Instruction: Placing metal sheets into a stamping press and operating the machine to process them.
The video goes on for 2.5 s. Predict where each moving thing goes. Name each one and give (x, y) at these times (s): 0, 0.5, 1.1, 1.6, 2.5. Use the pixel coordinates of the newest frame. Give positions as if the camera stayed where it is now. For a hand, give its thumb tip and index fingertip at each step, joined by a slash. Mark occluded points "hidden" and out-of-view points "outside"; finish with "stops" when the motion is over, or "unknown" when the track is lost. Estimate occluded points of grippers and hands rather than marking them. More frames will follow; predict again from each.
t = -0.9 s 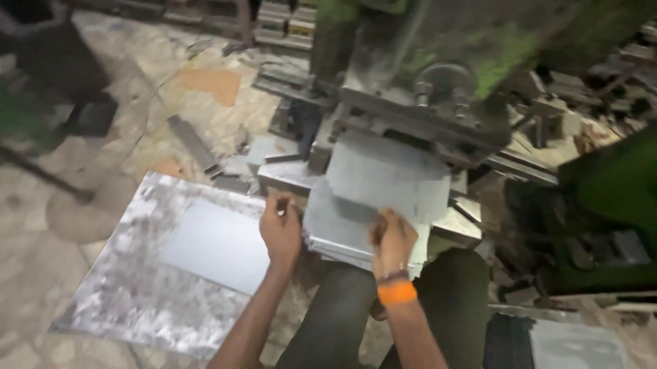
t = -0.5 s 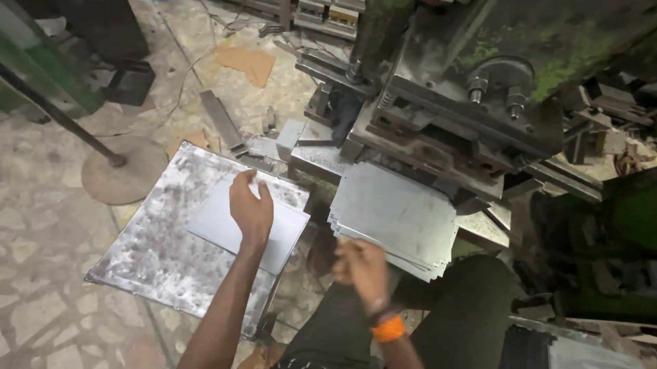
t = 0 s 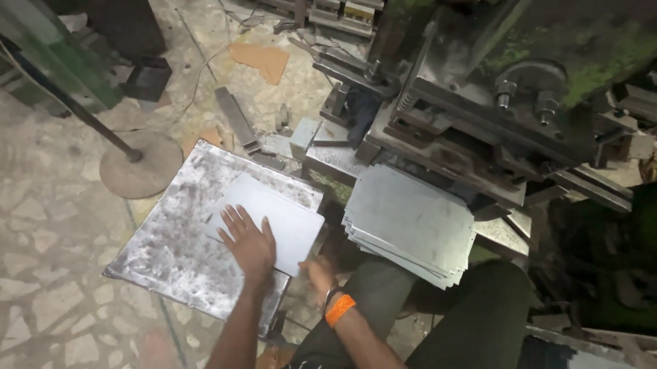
left hand: (265, 219)/(237, 206) (253, 194)/(220, 178) (259, 221)/(246, 205) (235, 207)/(224, 211) (221, 166)/(213, 178)
right hand: (302, 264)/(306, 258) (314, 262)/(316, 262) (301, 256)/(303, 257) (307, 258)/(309, 255) (300, 249)/(309, 259)

